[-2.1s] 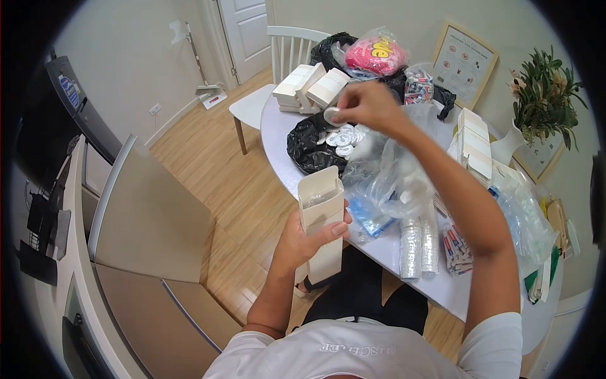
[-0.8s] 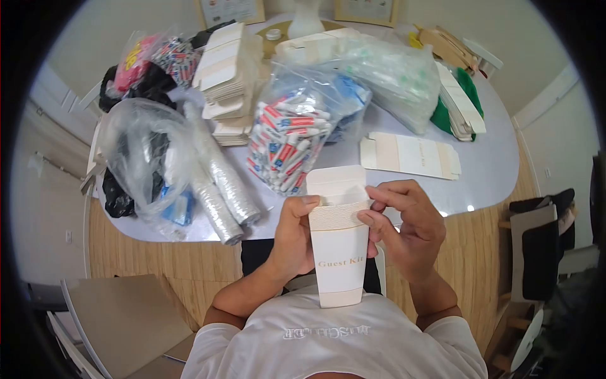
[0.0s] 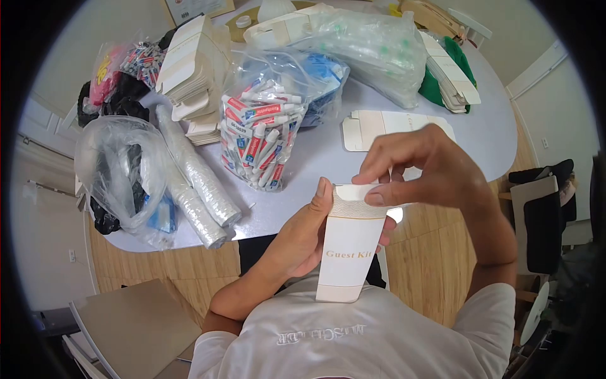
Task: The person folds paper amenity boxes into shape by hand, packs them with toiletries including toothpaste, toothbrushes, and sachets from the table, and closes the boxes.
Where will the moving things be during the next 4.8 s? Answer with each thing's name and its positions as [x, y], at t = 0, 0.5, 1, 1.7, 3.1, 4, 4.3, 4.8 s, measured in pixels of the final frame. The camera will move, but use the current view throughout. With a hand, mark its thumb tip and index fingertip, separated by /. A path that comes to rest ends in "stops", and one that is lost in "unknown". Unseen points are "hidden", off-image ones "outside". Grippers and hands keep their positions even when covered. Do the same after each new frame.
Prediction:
white Guest Kit paper box: [350, 243] [356, 248] [351, 249] [335, 249] [223, 153] [82, 158] [77, 164] [77, 164]
white Guest Kit paper box: [393, 128] [393, 128] [393, 128] [393, 128] [393, 128] [393, 128] [395, 134] [412, 123]
left hand: [322, 174]/[378, 194] [328, 181]/[386, 206] [325, 177]/[384, 206] [315, 205]/[325, 180] [182, 260]/[159, 218] [77, 173]/[75, 169] [54, 150]/[49, 143] [280, 131]/[279, 82]
right hand: [373, 189]/[367, 178] [366, 188]/[362, 180] [363, 193]/[359, 181] [344, 218]/[327, 188] [334, 108]/[324, 72] [447, 80]/[437, 68] [399, 146]/[389, 107] [416, 116]/[407, 94]

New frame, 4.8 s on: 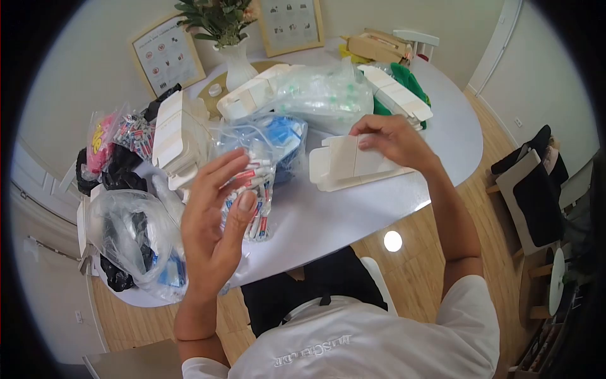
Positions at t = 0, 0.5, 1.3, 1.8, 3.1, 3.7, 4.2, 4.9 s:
white Guest Kit paper box: [362, 159] [135, 110] [121, 122] [120, 131] [126, 121] [113, 122] [113, 121] [105, 133]
left hand: [251, 194]/[245, 159] [151, 149]/[147, 125] [102, 97]/[142, 85] [97, 103]/[136, 91] [133, 100]/[146, 83] [136, 102]/[146, 86] [137, 102]/[144, 90] [124, 111]/[133, 97]
right hand: [364, 152]/[352, 136] [203, 104]/[208, 56] [162, 128]/[166, 76] [166, 154]/[139, 136] [166, 122]/[156, 107] [157, 123]/[157, 105] [158, 148]/[153, 138] [155, 111]/[166, 96]

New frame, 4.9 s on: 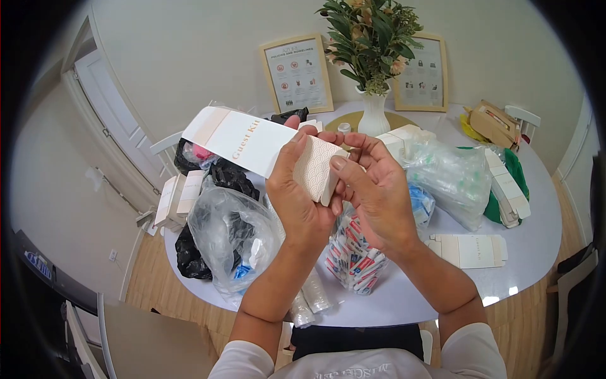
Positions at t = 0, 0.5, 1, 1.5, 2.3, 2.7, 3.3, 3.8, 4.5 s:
white Guest Kit paper box: [265, 149] [275, 153] [268, 148] [273, 146] [283, 128] [234, 167] [189, 322] [218, 321] [240, 321]
blue shampoo sachet: hidden hidden hidden hidden hidden hidden hidden [238, 251] [192, 277]
clear plastic bag of blue sachets: [234, 242] [234, 242] [234, 242] [234, 242] [234, 242] [234, 242] [242, 238] [239, 228] [242, 242]
left hand: [299, 139]/[301, 123] [296, 136]/[300, 126] [296, 135]/[299, 120] [301, 136]/[305, 122] [314, 128]/[330, 116] [208, 133]/[239, 108] [147, 315]/[186, 281] [213, 325]/[225, 291] [242, 310]/[249, 295]
right hand: [338, 158]/[342, 141] [339, 170]/[340, 156] [330, 174]/[344, 156] [323, 182]/[346, 158] [320, 193]/[336, 139] [306, 209]/[307, 172] [244, 269]/[241, 263] [235, 240]/[235, 235] [197, 262]/[192, 256]

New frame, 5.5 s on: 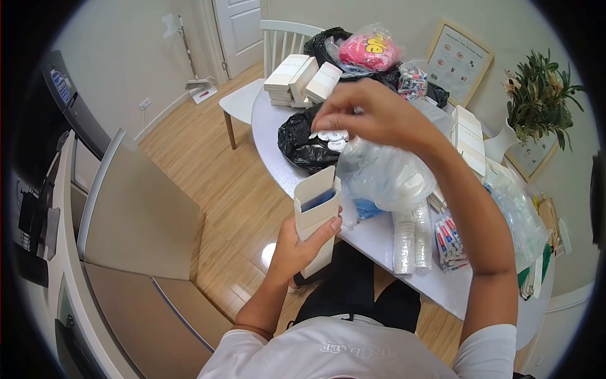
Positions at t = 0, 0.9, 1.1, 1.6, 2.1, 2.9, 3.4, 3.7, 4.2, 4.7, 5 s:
white Guest Kit paper box: [317, 224] [367, 230] [416, 262] [479, 285] [488, 310] [477, 273] [477, 260] [479, 252] [462, 243] [467, 268] [479, 282]
small round white soap: [330, 135] [430, 208] [451, 226] hidden hidden hidden hidden hidden hidden hidden hidden
wrapped white toothbrush: hidden hidden hidden hidden [537, 151] [555, 241] [541, 232] [540, 235] [508, 256] [499, 264] [506, 277]
left hand: [339, 221]/[337, 207] [385, 226]/[385, 215] [431, 258]/[431, 247] [488, 295]/[488, 282] [491, 309]/[507, 286] [482, 285]/[491, 263] [487, 271]/[490, 249] [487, 265]/[489, 242] [466, 264]/[471, 248] [479, 277]/[489, 243] [485, 293]/[500, 262]
right hand: [326, 136]/[321, 128] [399, 195]/[392, 185] [454, 243]/[458, 227] [533, 186]/[532, 179] [538, 164]/[537, 165] [555, 254]/[557, 226] [549, 231]/[562, 200] [546, 238]/[557, 209] [498, 242]/[509, 242] [498, 273]/[505, 262] [504, 290]/[514, 288]

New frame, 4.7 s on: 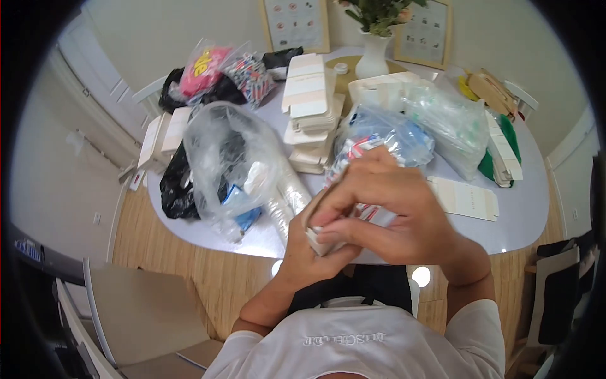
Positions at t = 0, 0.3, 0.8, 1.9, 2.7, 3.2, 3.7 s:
white Guest Kit paper box: [322, 237] [345, 248] [349, 251] [319, 222] [309, 200] [368, 212] [375, 226]
wrapped white toothbrush: [319, 230] [339, 243] [376, 266] hidden hidden [377, 208] hidden
small toothpaste tube: hidden hidden hidden hidden hidden [407, 106] [370, 203]
left hand: [355, 235]/[343, 191] [373, 252]/[360, 210] [377, 247]/[359, 210] [339, 167]/[287, 146] [333, 200]/[340, 181] [389, 235]/[392, 202] [371, 239]/[396, 196]
right hand: [330, 239]/[329, 221] [356, 258]/[357, 257] [374, 256]/[378, 251] [360, 259]/[360, 291] [404, 145]/[400, 139] [401, 108]/[398, 109] [389, 194]/[379, 185]

